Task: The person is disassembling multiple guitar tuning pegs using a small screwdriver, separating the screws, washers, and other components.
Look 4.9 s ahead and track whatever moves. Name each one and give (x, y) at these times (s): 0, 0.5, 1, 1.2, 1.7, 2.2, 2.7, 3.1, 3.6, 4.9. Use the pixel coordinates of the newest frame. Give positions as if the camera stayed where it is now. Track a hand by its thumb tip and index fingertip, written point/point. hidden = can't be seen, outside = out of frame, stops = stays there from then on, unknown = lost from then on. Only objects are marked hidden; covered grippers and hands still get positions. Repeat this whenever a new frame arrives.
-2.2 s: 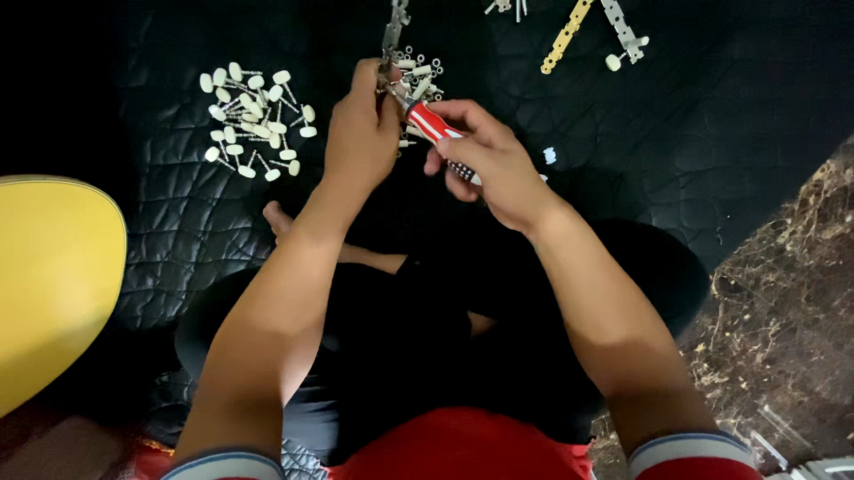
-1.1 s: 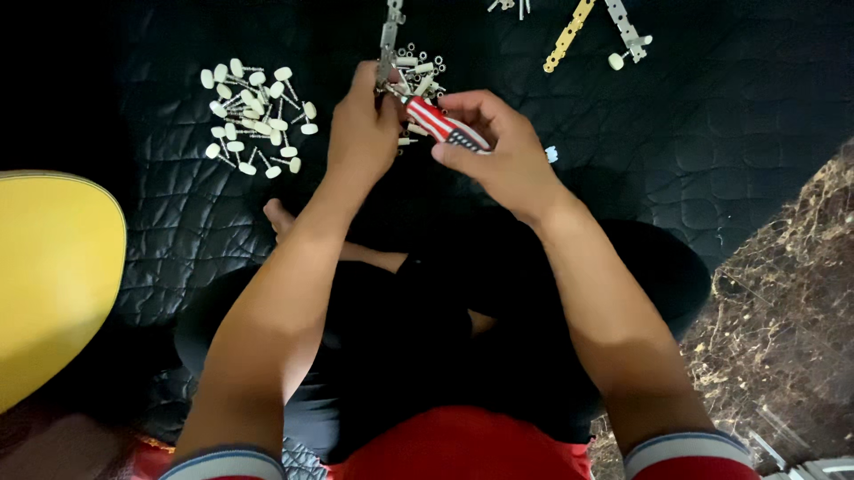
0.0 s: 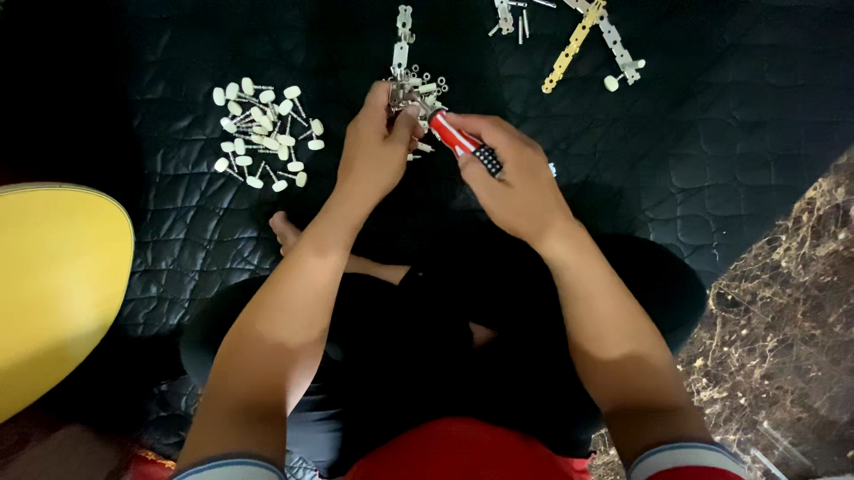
stars-and-stripes screwdriver: (450, 132) (474, 110) (473, 124) (476, 123) (480, 112) (475, 119) (473, 119) (470, 124) (465, 126) (462, 129)
silver perforated tuner plate: (402, 52) (418, 74) (449, 87) (445, 85) (401, 68) (430, 77) (439, 75) (443, 74) (439, 77) (452, 74)
tuning key with cream knob: hidden hidden (440, 146) (438, 143) (441, 133) (445, 123) (447, 119) (444, 121) hidden hidden
left hand: (411, 108)/(415, 102) (409, 122)/(426, 119) (430, 124)/(452, 135) (426, 119)/(449, 128) (397, 107)/(418, 105) (422, 116)/(449, 111) (431, 126)/(454, 102) (434, 123)/(458, 110) (430, 126)/(451, 124) (424, 123)/(445, 113)
right hand: (467, 156)/(446, 116) (480, 140)/(482, 91) (445, 141)/(456, 130) (446, 138)/(460, 125) (456, 128)/(462, 114) (448, 133)/(462, 120) (452, 129)/(461, 119) (453, 129)/(464, 114) (449, 130)/(459, 116) (442, 137)/(457, 121)

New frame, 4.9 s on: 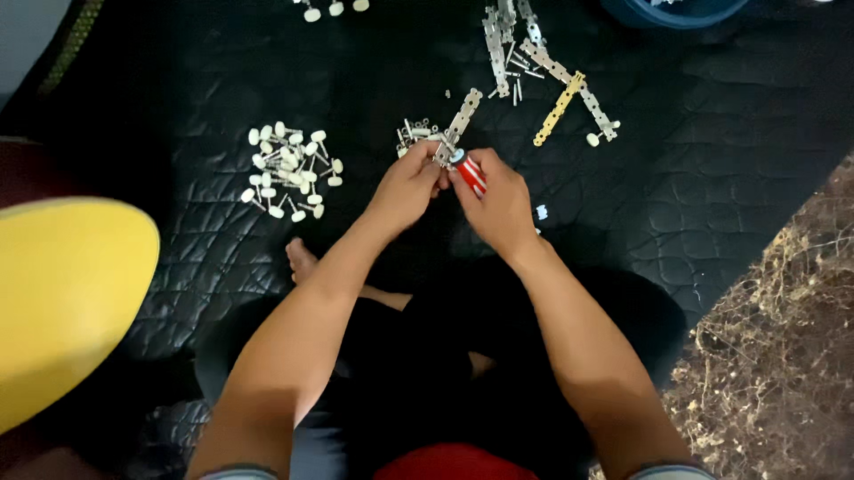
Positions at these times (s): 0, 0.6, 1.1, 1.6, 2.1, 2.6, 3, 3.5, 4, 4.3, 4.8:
stars-and-stripes screwdriver: (467, 169) (459, 214) (476, 239) (474, 237) (450, 209) (457, 184) (454, 189) (465, 202) (463, 193) (477, 170) (505, 156)
silver perforated tuner plate: (458, 127) (446, 160) (435, 239) (442, 240) (445, 241) (445, 241) (445, 241) (453, 225) (445, 193) (438, 165) (452, 158)
tuning key with cream knob: hidden hidden hidden hidden hidden (394, 188) (316, 171) hidden hidden hidden hidden
left hand: (434, 164)/(453, 157) (431, 233)/(431, 215) (432, 309)/(423, 291) (442, 318)/(444, 294) (424, 240)/(425, 211) (380, 177)/(386, 175) (316, 174)/(308, 164) (447, 252)/(432, 242) (443, 233)/(444, 220) (435, 183)/(441, 180) (431, 151)/(431, 140)
right hand: (450, 175)/(463, 163) (452, 227)/(452, 207) (471, 255)/(477, 240) (465, 253)/(474, 232) (436, 229)/(442, 205) (437, 198)/(448, 182) (442, 200)/(453, 183) (469, 220)/(479, 202) (465, 210)/(473, 194) (468, 180)/(481, 163) (480, 166)/(485, 154)

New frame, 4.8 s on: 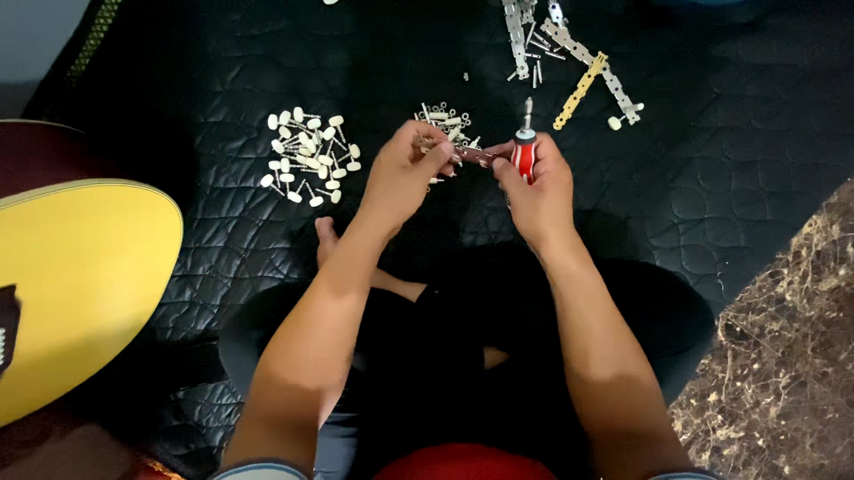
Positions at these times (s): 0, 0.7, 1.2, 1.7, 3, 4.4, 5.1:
stars-and-stripes screwdriver: (524, 152) (530, 152) (530, 151) (533, 152) (518, 156) (460, 98) (500, 181)
silver perforated tuner plate: (470, 155) (463, 143) (459, 141) (391, 133) (475, 128) (538, 145) (538, 145)
left hand: (448, 148)/(447, 136) (418, 120)/(443, 118) (416, 120)/(442, 115) (351, 100)/(373, 104) (414, 116)/(425, 112) (455, 221)/(448, 204) (461, 208)/(452, 189)
right hand: (498, 163)/(504, 150) (499, 155)/(507, 145) (498, 154)/(508, 147) (507, 150)/(513, 144) (489, 158)/(498, 154) (465, 110)/(460, 80) (486, 198)/(478, 168)

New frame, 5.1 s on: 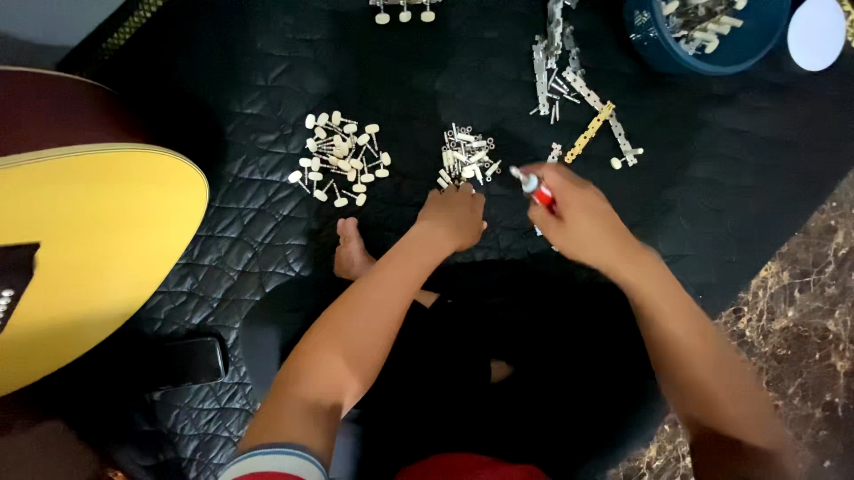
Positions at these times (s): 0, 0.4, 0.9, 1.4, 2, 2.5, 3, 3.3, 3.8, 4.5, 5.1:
stars-and-stripes screwdriver: (540, 193) (495, 250) (492, 247) (489, 238) (499, 227) (586, 214) (514, 227) stops
three-knob tuner assembly: (404, 4) (404, 4) (404, 4) (417, 3) (407, 65) (441, 203) (442, 193) (460, 195) (457, 192) (458, 200) (460, 193)
left hand: (482, 222)/(473, 204) (451, 185)/(439, 166) (464, 155)/(462, 127) (411, 27)/outside (411, 86)/(406, 79) (463, 223)/(457, 188) (457, 182)/(459, 185) (474, 189)/(478, 192) (473, 195)/(472, 192) (470, 212)/(462, 205) (474, 201)/(468, 204)
right hand: (528, 206)/(520, 180) (504, 265)/(497, 249) (510, 264)/(499, 245) (508, 253)/(495, 245) (509, 241)/(503, 229) (571, 238)/(590, 198) (505, 243)/(513, 208) (513, 241)/(517, 211) (511, 243)/(516, 213) (515, 248)/(517, 229) (521, 248)/(508, 213)

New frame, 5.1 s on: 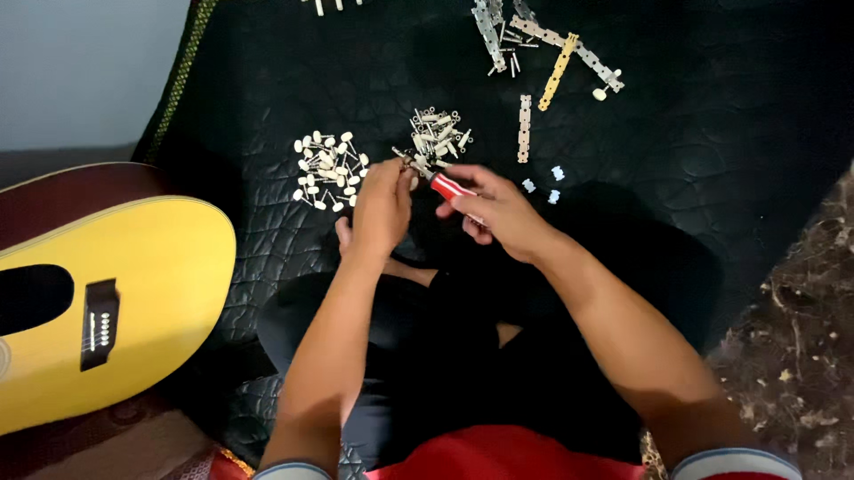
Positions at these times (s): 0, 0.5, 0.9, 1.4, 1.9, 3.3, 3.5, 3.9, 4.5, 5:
stars-and-stripes screwdriver: (448, 188) (445, 193) (446, 189) (449, 183) (443, 176) (449, 166) (449, 161) (449, 164) (452, 174) (450, 184)
three-knob tuner assembly: (410, 169) (414, 175) (407, 171) (409, 173) (407, 174) (417, 184) (418, 185) (419, 187) (418, 187) (415, 179)
right hand: (454, 204)/(443, 175) (455, 207)/(440, 177) (457, 215)/(435, 181) (455, 194)/(452, 170) (454, 194)/(445, 169) (463, 180)/(474, 142) (466, 174)/(473, 137) (471, 176)/(475, 139) (461, 183)/(459, 159) (465, 179)/(464, 162)

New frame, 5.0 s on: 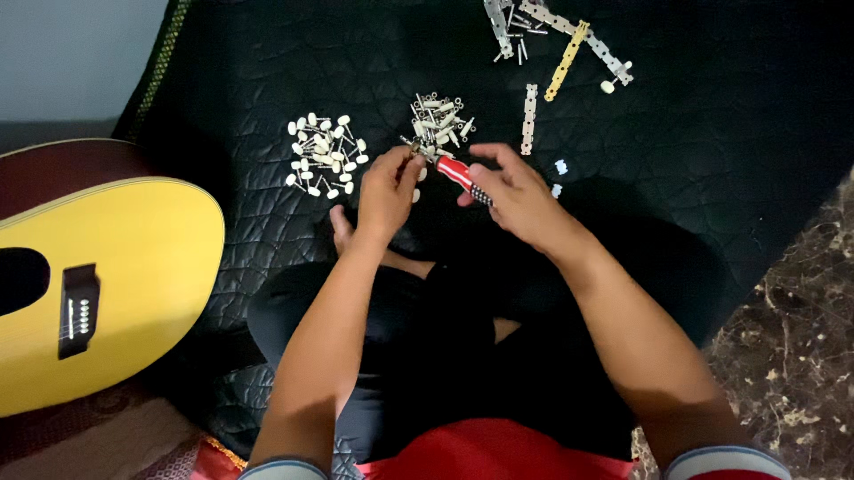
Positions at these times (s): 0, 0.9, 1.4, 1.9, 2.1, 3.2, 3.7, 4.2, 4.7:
right hand: (473, 168)/(471, 151) (464, 194)/(463, 161) (465, 203)/(465, 166) (462, 195)/(467, 158) (473, 168)/(462, 156) (470, 192)/(462, 162) (466, 190)/(462, 162) (455, 198)/(452, 172) (456, 202)/(446, 166)

